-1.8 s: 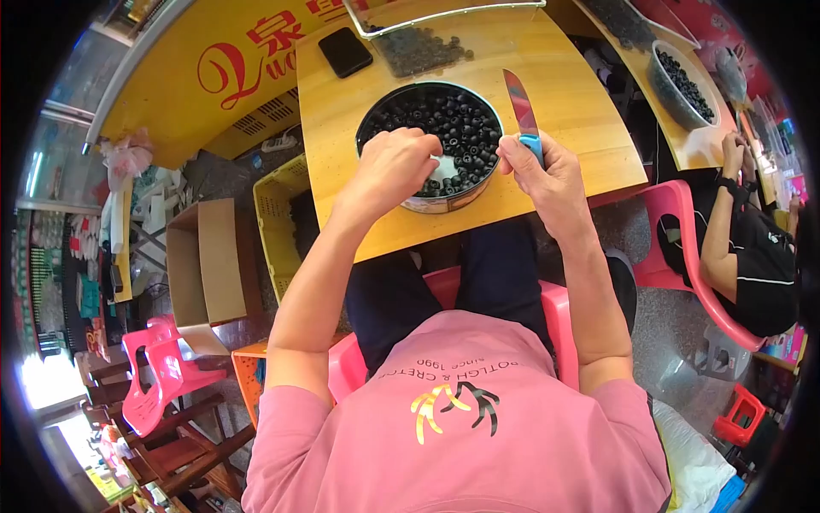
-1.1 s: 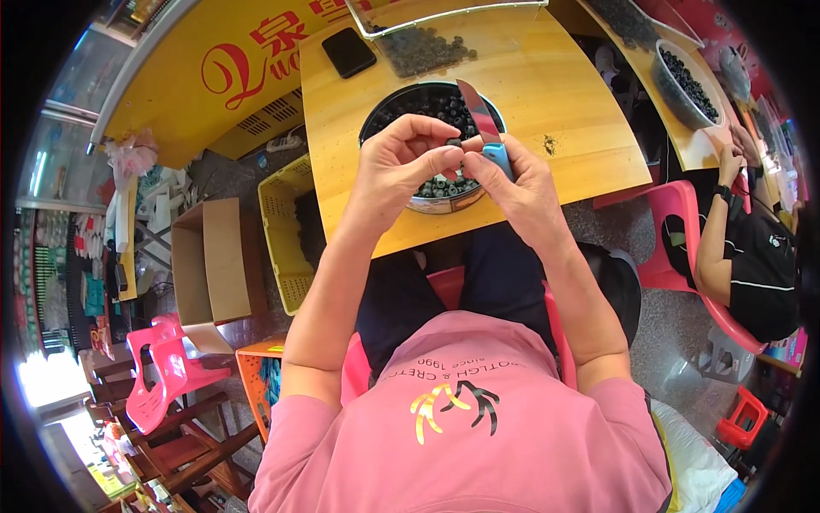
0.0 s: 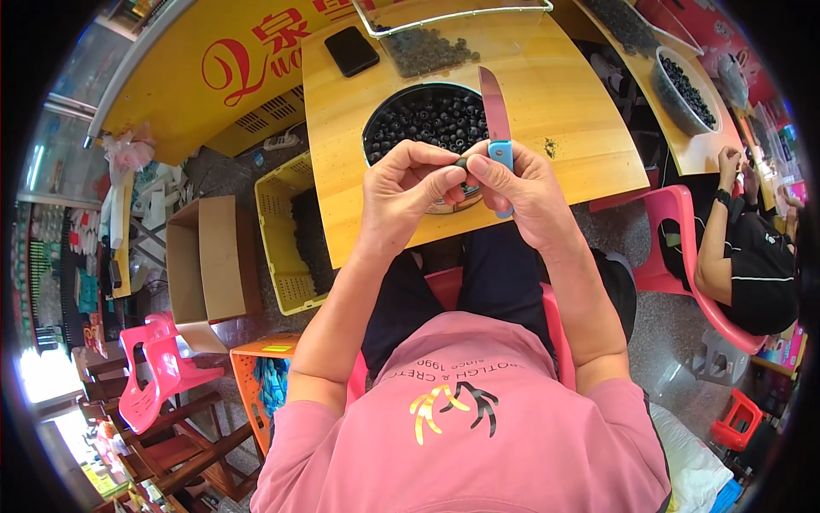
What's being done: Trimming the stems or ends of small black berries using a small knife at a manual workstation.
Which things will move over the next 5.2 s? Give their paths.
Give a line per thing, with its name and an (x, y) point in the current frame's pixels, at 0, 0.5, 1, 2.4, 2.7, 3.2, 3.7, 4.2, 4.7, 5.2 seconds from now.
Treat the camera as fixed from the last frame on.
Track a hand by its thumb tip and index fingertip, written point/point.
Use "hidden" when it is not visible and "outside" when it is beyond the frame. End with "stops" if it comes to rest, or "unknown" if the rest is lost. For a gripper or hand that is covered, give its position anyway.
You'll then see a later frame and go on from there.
small knife with blue handle: (498, 135) (490, 131) (465, 152) (458, 150) (479, 128) (482, 124) (459, 140) (448, 153) (476, 128) (461, 143)
small black berry: (461, 163) (460, 160) (450, 153) (443, 149) (436, 151) (442, 158) (429, 148) (435, 151) (435, 164) (439, 168)
left hand: (457, 173)/(452, 163) (461, 168)/(462, 155) (444, 160)/(444, 150) (432, 155)/(436, 145) (425, 159)/(429, 147) (443, 166)/(442, 145) (427, 159)/(425, 144) (430, 159)/(429, 148) (428, 174)/(433, 157) (439, 180)/(437, 164)
right hand: (478, 160)/(471, 164) (479, 152)/(468, 152) (463, 172)/(463, 167) (461, 166)/(460, 158) (464, 153)/(464, 151) (452, 149)/(453, 162) (458, 158)/(459, 155) (454, 171)/(460, 158) (455, 149)/(445, 162) (446, 169)/(455, 165)

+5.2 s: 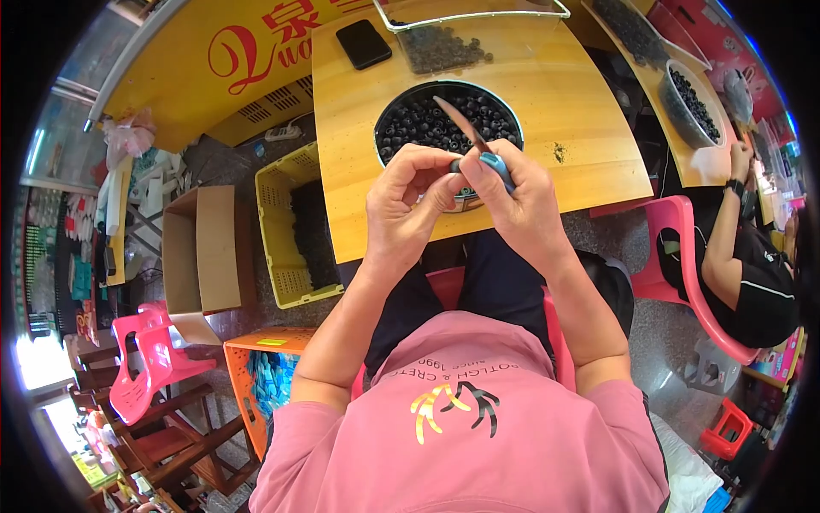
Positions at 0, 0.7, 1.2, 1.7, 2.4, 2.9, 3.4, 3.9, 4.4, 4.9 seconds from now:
small knife with blue handle: (479, 144) (460, 168) (512, 136) (531, 152) (533, 155) (499, 136) (501, 140) (481, 160) stops
small black berry: (456, 167) (450, 166) (386, 160) hidden hidden hidden hidden hidden hidden hidden
small black berry: hidden hidden hidden hidden hidden (473, 146) (477, 161) (459, 151) stops
left hand: (456, 179)/(454, 162) (450, 176)/(447, 163) (387, 171)/(379, 159) (306, 179)/(299, 166) (458, 165)/(455, 154) (463, 153)/(467, 141) (474, 173)/(477, 154) (456, 161)/(456, 149) (455, 161)/(453, 151) (449, 163)/(448, 152)
right hand: (464, 168)/(471, 165) (476, 178)/(473, 158) (510, 156)/(497, 149) (529, 170)/(518, 165) (529, 170)/(516, 166) (482, 162)/(478, 149) (490, 162)/(479, 164) (486, 175)/(484, 162) (486, 175)/(489, 161) (488, 171)/(490, 156)

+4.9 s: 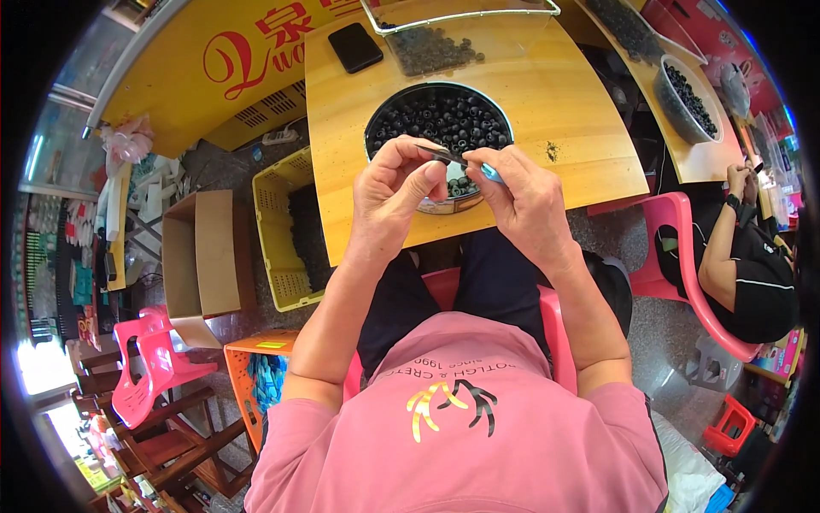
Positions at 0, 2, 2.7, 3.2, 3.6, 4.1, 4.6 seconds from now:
small knife with blue handle: (464, 163) (502, 137) (520, 148) (509, 143) (498, 128) (489, 138) (487, 137)
left hand: (435, 164)/(435, 154) (283, 194)/(274, 187) (429, 155)/(426, 147) (440, 154)/(436, 146) (464, 164)/(462, 147) (465, 171)/(463, 154) (460, 177)/(456, 165)
right hand: (476, 172)/(478, 156) (502, 152)/(499, 144) (515, 160)/(512, 150) (505, 158)/(501, 149) (481, 146)/(469, 144) (475, 151)/(456, 144) (469, 156)/(457, 151)

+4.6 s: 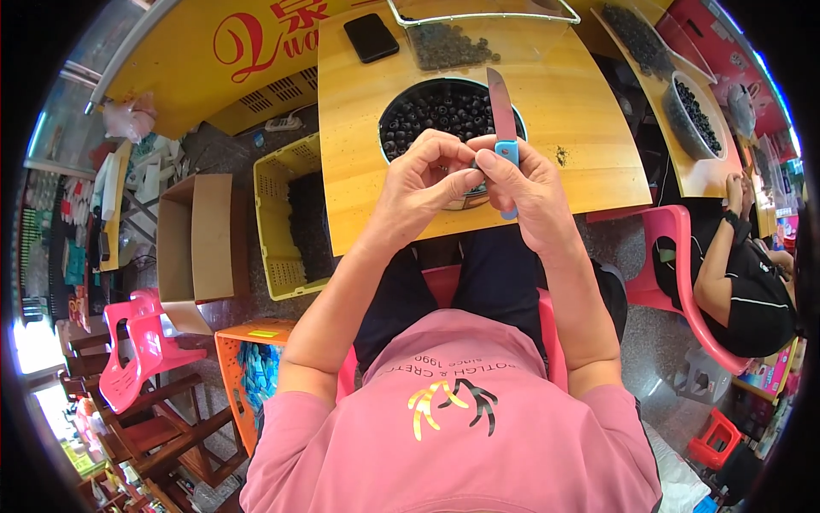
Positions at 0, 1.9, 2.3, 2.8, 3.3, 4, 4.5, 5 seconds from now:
small knife with blue handle: (506, 136) (489, 137) (481, 141) (465, 156) (488, 131) (497, 137) (541, 155) (540, 160)
small black berry: (477, 164) (461, 164) (449, 153) (451, 154) (462, 190) (436, 166) hidden hidden
left hand: (476, 173)/(472, 161) (460, 176)/(459, 157) (448, 166)/(446, 150) (449, 162)/(446, 154) (455, 193)/(454, 177) (432, 182)/(426, 160) (272, 199)/(258, 186) (427, 149)/(434, 148)
right hand: (487, 153)/(474, 147) (477, 155)/(465, 163) (473, 162)/(473, 163) (471, 170)/(477, 161) (486, 151)/(486, 148) (479, 161)/(469, 169) (520, 165)/(509, 172) (520, 175)/(507, 180)

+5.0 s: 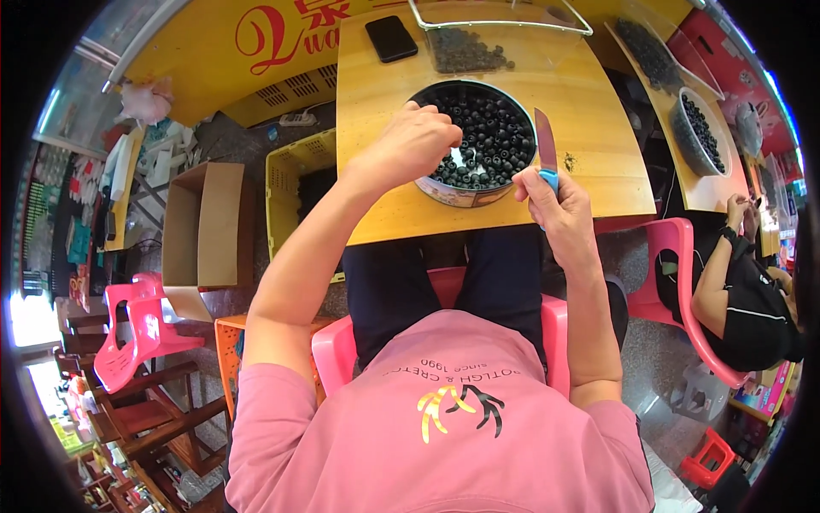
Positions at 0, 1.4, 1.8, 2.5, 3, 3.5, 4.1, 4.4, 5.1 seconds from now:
small knife with blue handle: (548, 162) (526, 137) (523, 137) (486, 155) (488, 140) (504, 140) (529, 148) stops
small black berry: hidden (488, 151) (483, 157) (473, 149) (480, 176) (477, 165) hidden hidden hidden
left hand: (440, 147)/(446, 146) (489, 162)/(484, 149) (482, 166)/(478, 153) (469, 155)/(468, 148) (475, 182)/(475, 163) (475, 176)/(473, 158) (301, 174)/(291, 165) (439, 157)/(443, 147) (482, 157)/(478, 143)
right hand: (529, 174)/(516, 179) (504, 148)/(497, 145) (502, 151)/(494, 153) (495, 169)/(498, 153) (500, 157)/(502, 145) (492, 156)/(482, 168) (513, 160)/(504, 167) unknown

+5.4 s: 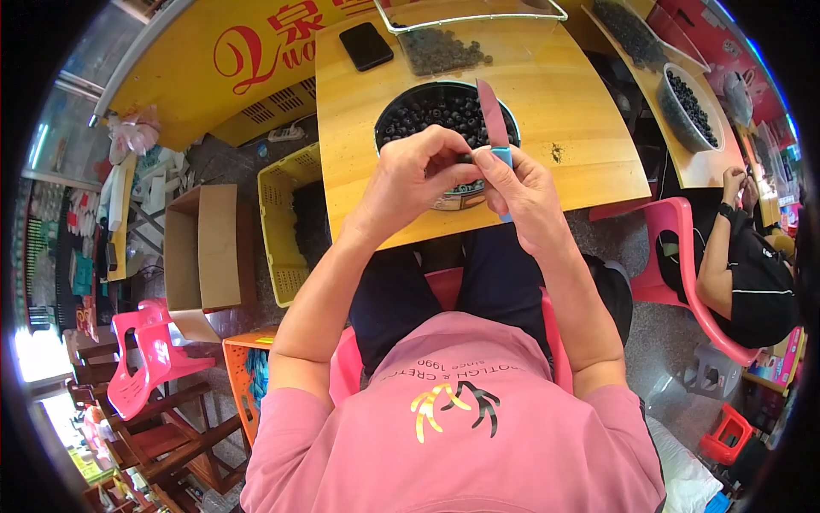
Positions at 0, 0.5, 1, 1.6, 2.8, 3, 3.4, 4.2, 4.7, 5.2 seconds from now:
small knife with blue handle: (498, 141) (502, 140) (490, 140) (474, 166) (495, 136) (483, 144) (458, 166) (465, 168) (466, 170) hidden
left hand: (472, 170)/(464, 154) (467, 175)/(465, 152) (458, 165)/(455, 148) (451, 166)/(447, 152) (457, 176)/(456, 158) (445, 172)/(445, 159) (446, 172)/(445, 157) (449, 177)/(450, 160) stops
right hand: (485, 155)/(473, 161) (481, 159)/(473, 160) (487, 159)/(478, 160) (482, 175)/(487, 163) (474, 165)/(472, 165) (474, 163)/(473, 164) (471, 178)/(475, 163) (481, 176)/(480, 159) (481, 176)/(480, 159) unknown

